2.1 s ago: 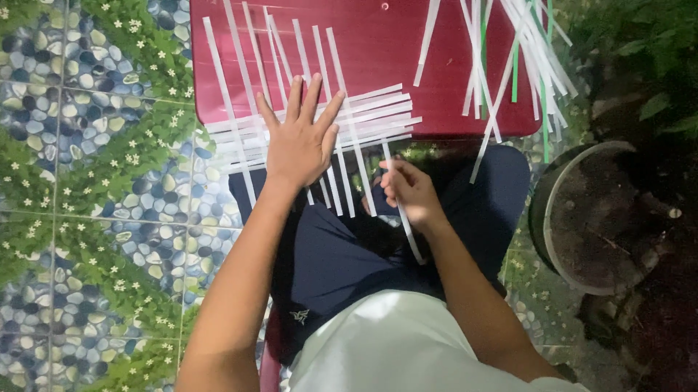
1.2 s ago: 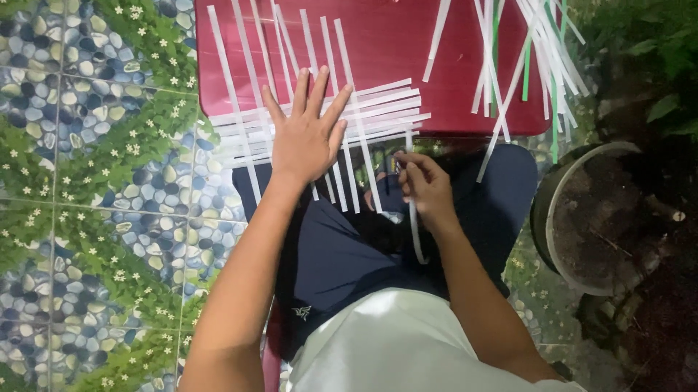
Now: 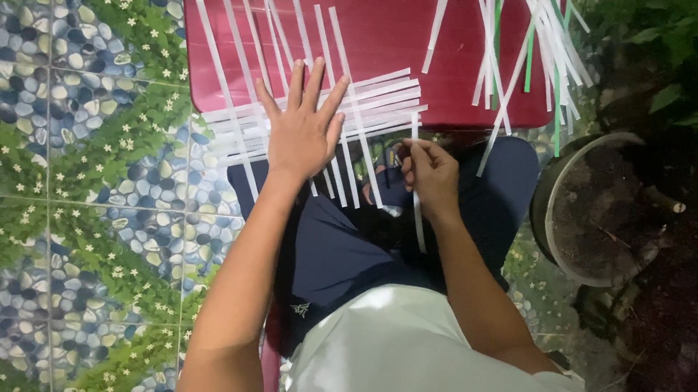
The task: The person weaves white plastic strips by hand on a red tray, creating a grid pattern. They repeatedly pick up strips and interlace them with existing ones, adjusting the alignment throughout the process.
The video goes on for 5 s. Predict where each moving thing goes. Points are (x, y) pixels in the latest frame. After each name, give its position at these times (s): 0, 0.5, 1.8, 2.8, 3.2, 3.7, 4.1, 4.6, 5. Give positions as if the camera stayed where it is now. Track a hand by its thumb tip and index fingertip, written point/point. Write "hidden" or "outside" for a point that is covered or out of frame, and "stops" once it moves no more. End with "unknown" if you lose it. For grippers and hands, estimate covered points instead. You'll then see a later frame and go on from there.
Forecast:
white plastic strip: (417, 185) (423, 179) (418, 189) (416, 190) (414, 187) (408, 188) (392, 172) stops
right hand: (412, 147)/(401, 143) (417, 143)/(406, 143) (396, 148)/(385, 138) (397, 150)/(385, 139) (394, 148)/(383, 137) (388, 151)/(378, 145) (379, 136)/(375, 145) (380, 120)/(373, 147) (379, 122)/(376, 144)

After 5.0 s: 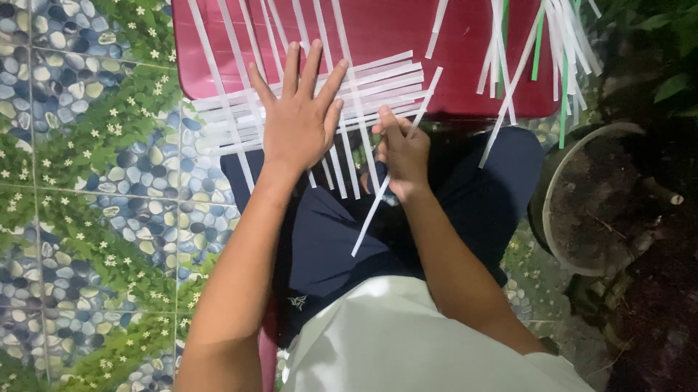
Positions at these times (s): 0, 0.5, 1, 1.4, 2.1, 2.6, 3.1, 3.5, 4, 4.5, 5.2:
white plastic strip: (396, 162) (386, 164) (387, 165) (417, 179) (417, 201) (418, 202) (417, 201) (420, 199) (421, 199) (426, 195) (432, 175)
right hand: (381, 110)/(377, 133) (366, 112)/(372, 135) (368, 117)/(376, 142) (433, 124)/(416, 128) (396, 159)/(381, 157) (396, 164)/(384, 154) (399, 163)/(389, 147) (401, 166)/(392, 150) (404, 160)/(392, 144) (400, 152)/(391, 143) (397, 140)/(393, 155)

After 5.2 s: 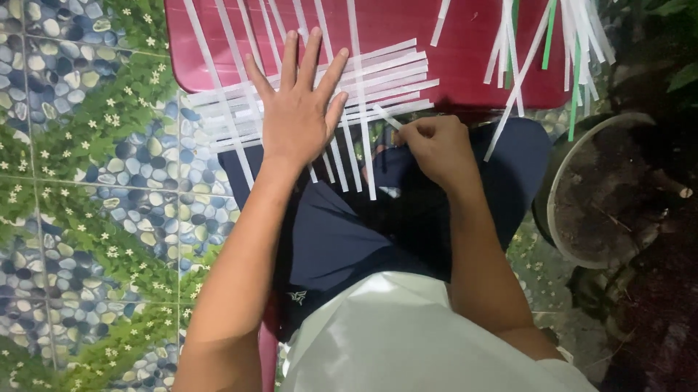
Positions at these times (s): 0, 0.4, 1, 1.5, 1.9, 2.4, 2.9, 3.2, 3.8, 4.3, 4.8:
white plastic strip: (436, 169) (435, 167) (431, 178) (426, 178) (417, 181) (413, 181) (409, 179) (412, 180) (412, 186) (420, 187) (423, 191)
woven white strip grid: (308, 94) (306, 95) (307, 109) (306, 110) (307, 109) (305, 109) (306, 109) (306, 109) (315, 115) stops
left hand: (349, 91)/(347, 46) (348, 91)/(347, 45) (349, 104)/(351, 59) (349, 105)/(350, 60) (350, 104)/(351, 59) (351, 105)/(350, 59) (351, 104)/(351, 59) (351, 104)/(351, 59) (381, 87)/(387, 37) (387, 94)/(402, 56) (386, 98)/(403, 61)
right hand: (400, 132)/(396, 148) (404, 126)/(415, 147) (405, 139)/(408, 159) (392, 138)/(383, 149) (389, 144)/(381, 141) (391, 142)/(383, 142) (385, 138)/(374, 132) (386, 133)/(375, 143) (392, 134)/(382, 146) (403, 134)/(391, 147) (409, 135)/(398, 148)

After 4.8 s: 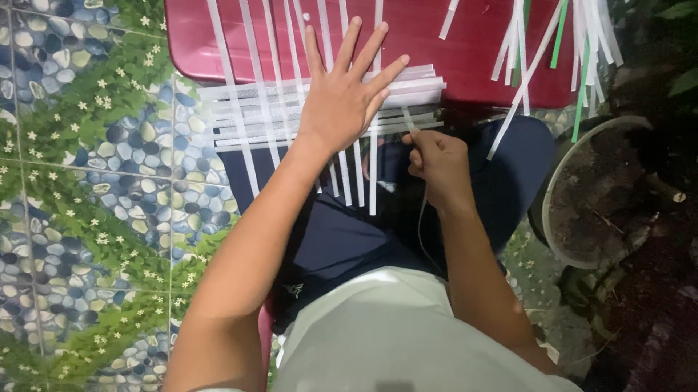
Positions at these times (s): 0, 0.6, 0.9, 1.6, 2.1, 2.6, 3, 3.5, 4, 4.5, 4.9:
white plastic strip: (425, 188) (419, 195) (416, 194) (407, 195) (399, 192) (396, 194) (397, 194) (399, 193) (400, 194) (395, 192) (394, 191)
woven white strip grid: (318, 109) (319, 117) (318, 115) (316, 116) (319, 125) (322, 128) stops
left hand: (392, 91)/(411, 53) (390, 97)/(409, 58) (389, 97)/(409, 57) (390, 99)/(408, 58) (384, 106)/(409, 67) stops
right hand: (414, 131)/(402, 143) (400, 142)/(391, 143) (401, 143)/(394, 146) (384, 164)/(391, 145) (393, 126)/(397, 134) (391, 131)/(392, 121) (394, 130)/(393, 121) (390, 130)/(392, 122) (391, 128)/(390, 117) (393, 128)/(396, 122) (389, 127)/(396, 118)

